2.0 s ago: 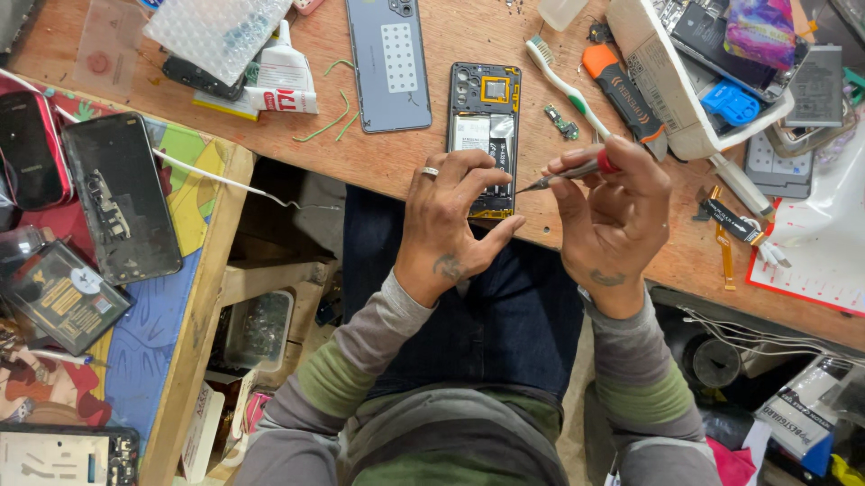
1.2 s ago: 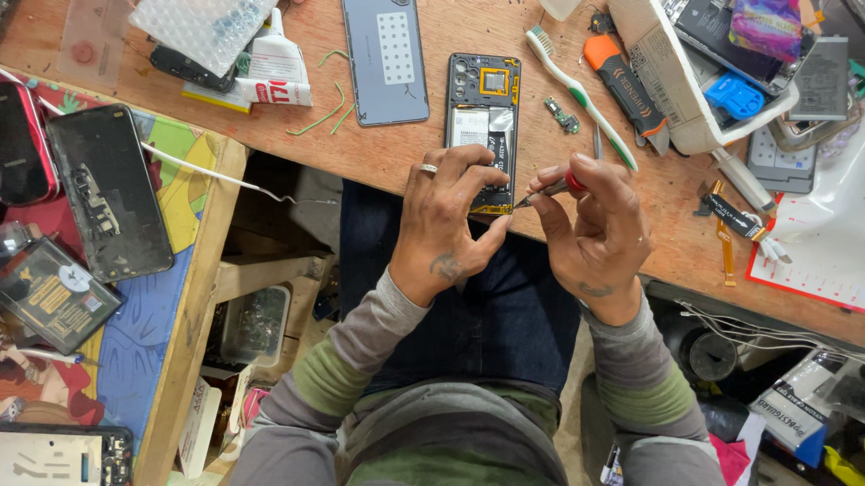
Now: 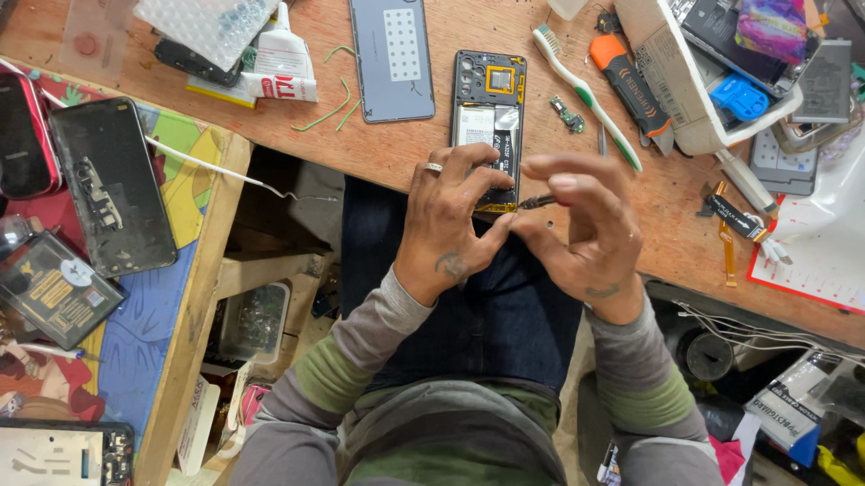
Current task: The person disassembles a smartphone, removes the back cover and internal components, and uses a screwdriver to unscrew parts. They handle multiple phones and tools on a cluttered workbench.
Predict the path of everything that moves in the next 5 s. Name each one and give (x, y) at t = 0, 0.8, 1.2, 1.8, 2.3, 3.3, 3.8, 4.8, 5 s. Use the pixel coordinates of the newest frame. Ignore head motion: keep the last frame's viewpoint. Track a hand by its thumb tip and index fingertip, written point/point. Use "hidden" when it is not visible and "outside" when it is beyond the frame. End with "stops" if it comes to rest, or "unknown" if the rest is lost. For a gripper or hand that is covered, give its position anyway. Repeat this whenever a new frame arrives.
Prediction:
silver precision screwdriver with red cap: (543, 200) (557, 188) (561, 191) (549, 193) (551, 207) (710, 163) (666, 180) (673, 176) (673, 176)
metal tweezers: (603, 143) (603, 143) (603, 143) (603, 143) (603, 143) (603, 143) (603, 143) (577, 200) (572, 195)
right hand: (523, 231)/(560, 192) (554, 205)/(587, 159) (535, 203)/(585, 155) (529, 204)/(571, 161) (548, 224)/(577, 190) (718, 168)/(773, 171) (658, 194)/(685, 176) (587, 221)/(566, 193) (581, 217)/(558, 194)

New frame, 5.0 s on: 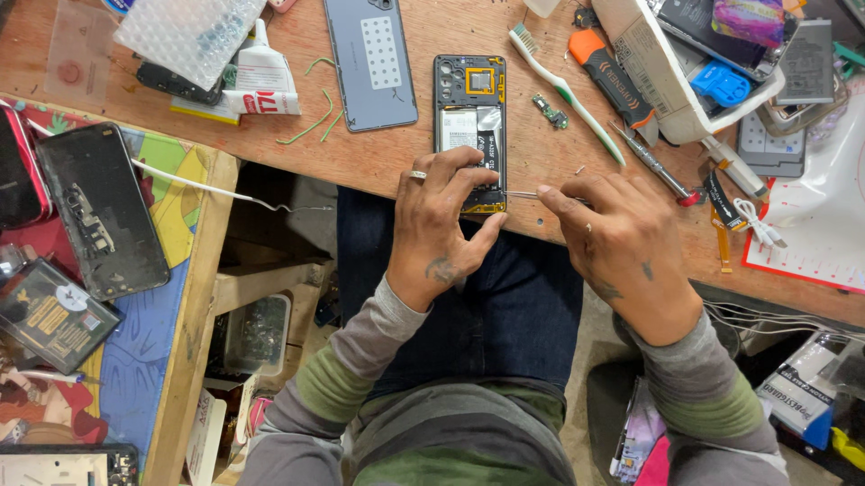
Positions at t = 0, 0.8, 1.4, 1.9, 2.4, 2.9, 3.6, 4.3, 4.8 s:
metal tweezers: (539, 194) (530, 193) (529, 192) (533, 191) (534, 195) (554, 185) (539, 203) (563, 205) (576, 200)
left hand: (500, 219)/(491, 178) (500, 219)/(492, 179) (499, 220)/(491, 181) (499, 215)/(491, 182) (499, 197)/(489, 190) (390, 79)/(388, 72) (484, 215)/(481, 186) (391, 62)/(373, 67) unknown
right hand: (565, 212)/(541, 191) (561, 207)/(541, 189) (559, 205)/(538, 191) (557, 204)/(544, 181) (551, 209)/(537, 187) (556, 196)/(555, 177) (571, 214)/(550, 193) (566, 214)/(561, 193) (566, 210)/(566, 188)

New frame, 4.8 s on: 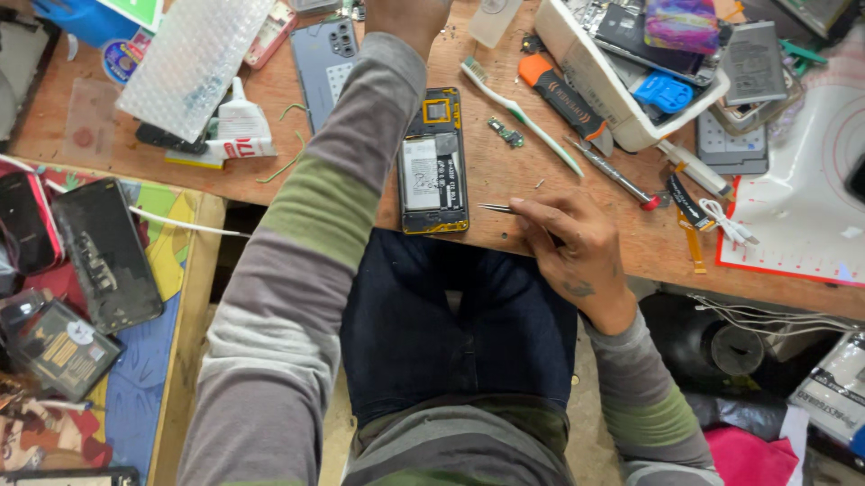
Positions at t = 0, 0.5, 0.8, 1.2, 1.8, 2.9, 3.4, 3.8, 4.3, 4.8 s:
silver precision screwdriver with red cap: (615, 175) (615, 175) (615, 175) (615, 175) (615, 175) (615, 175) (615, 175) (612, 165) (577, 195) (478, 186)
metal tweezers: (508, 208) (509, 203) (488, 220) (477, 221) (479, 218) (504, 196) (514, 182) (525, 187) stops
right hand: (522, 219)/(516, 199) (525, 214)/(520, 195) (523, 235)/(497, 216) (516, 231)/(488, 216) (513, 223)/(492, 210) (518, 205)/(512, 191) (530, 195)/(523, 173) (617, 176)/(623, 168) (573, 196)/(590, 188) (462, 201)/(487, 152)

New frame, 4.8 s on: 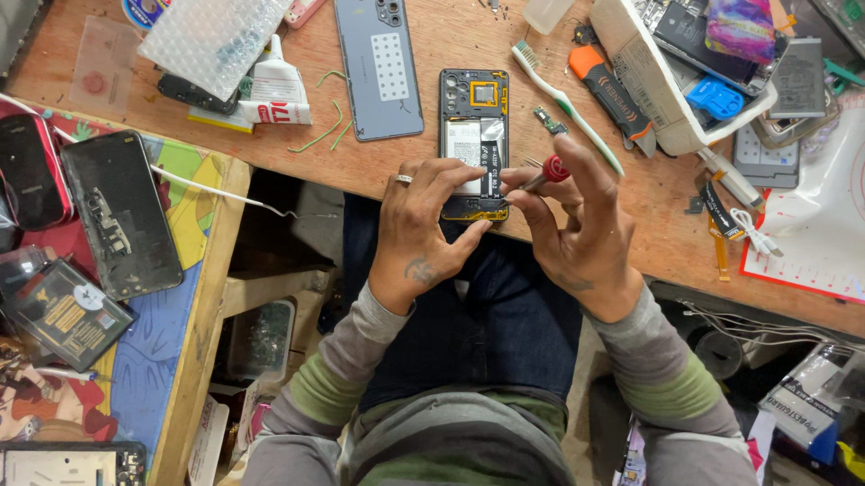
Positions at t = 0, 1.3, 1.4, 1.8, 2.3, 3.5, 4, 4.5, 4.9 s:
silver precision screwdriver with red cap: (535, 181) (502, 190) (505, 198) (506, 188) (505, 197) (504, 190) (549, 178) (590, 156) (582, 155)
left hand: (485, 225)/(478, 173) (486, 224)/(476, 174) (486, 224)/(478, 174) (487, 223)/(477, 173) (486, 223)/(479, 173) (488, 224)/(478, 174) (481, 225)/(478, 185) (478, 206)/(470, 202) (476, 204)/(467, 205)
right hand: (516, 195)/(561, 145) (489, 209)/(502, 165) (493, 199)/(508, 159) (500, 207)/(515, 164) (499, 205)/(516, 167) (498, 214)/(521, 164) (551, 180)/(590, 147) (605, 159)/(652, 154) (598, 165)/(629, 157)

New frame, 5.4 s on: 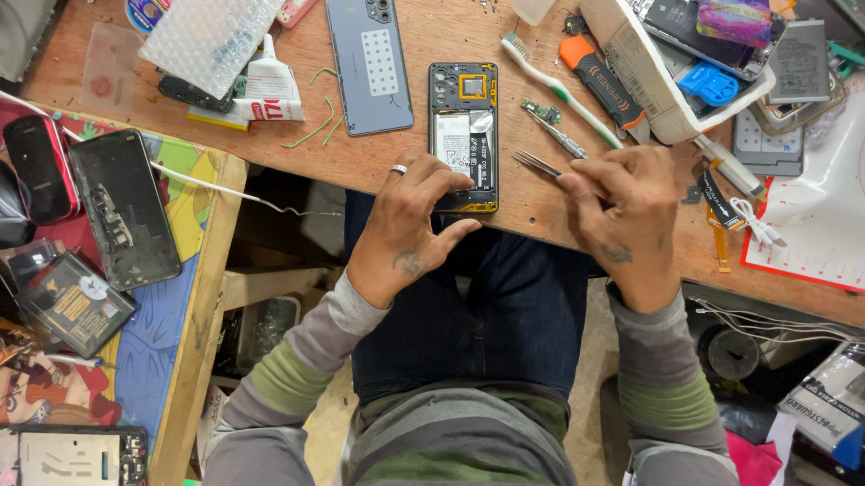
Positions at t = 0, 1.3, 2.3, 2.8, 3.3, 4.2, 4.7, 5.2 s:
silver precision screwdriver with red cap: (569, 144) (581, 149) (581, 149) (581, 149) (581, 149) (576, 133) (561, 187) (508, 184)
metal tweezers: (557, 174) (503, 196) (510, 195) (532, 189) (548, 181) (508, 160) stops
left hand: (472, 224)/(465, 188) (472, 217)/(466, 181) (468, 186)/(463, 179) unknown
right hand: (570, 177)/(581, 165) (541, 217)/(501, 195) (538, 208)/(518, 186) (544, 203)/(541, 180) (552, 193)/(557, 177) (586, 155)/(601, 150) (538, 190)/(563, 167) (497, 195)/(522, 151)

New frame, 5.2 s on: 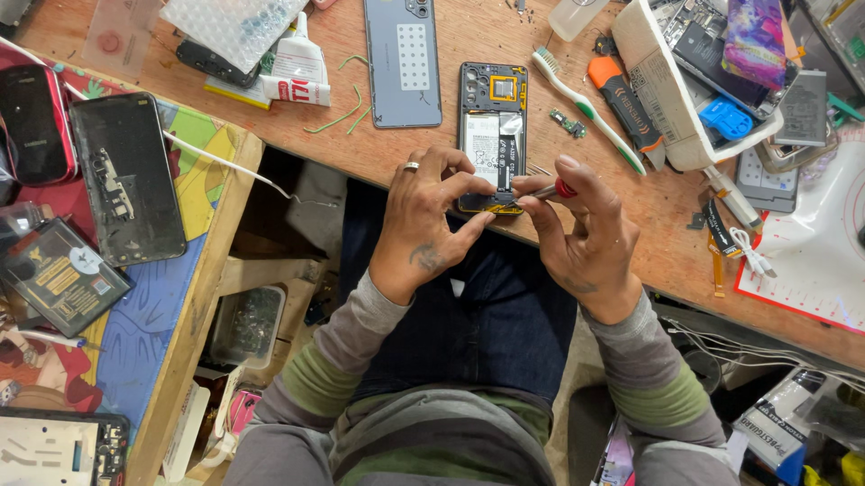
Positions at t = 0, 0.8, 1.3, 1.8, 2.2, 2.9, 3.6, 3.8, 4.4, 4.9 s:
silver precision screwdriver with red cap: (541, 193) (527, 199) (530, 197) (539, 190) (573, 182) (555, 193) (545, 195) (544, 194) (531, 196) (535, 187)
right hand: (526, 203)/(565, 162) (516, 208)/(544, 160) (523, 212)/(556, 161) (528, 211)/(560, 161) (566, 192)/(617, 156) (541, 205)/(584, 164) (535, 205)/(577, 164) (534, 207)/(575, 165) (522, 206)/(554, 157) (524, 207)/(563, 153)

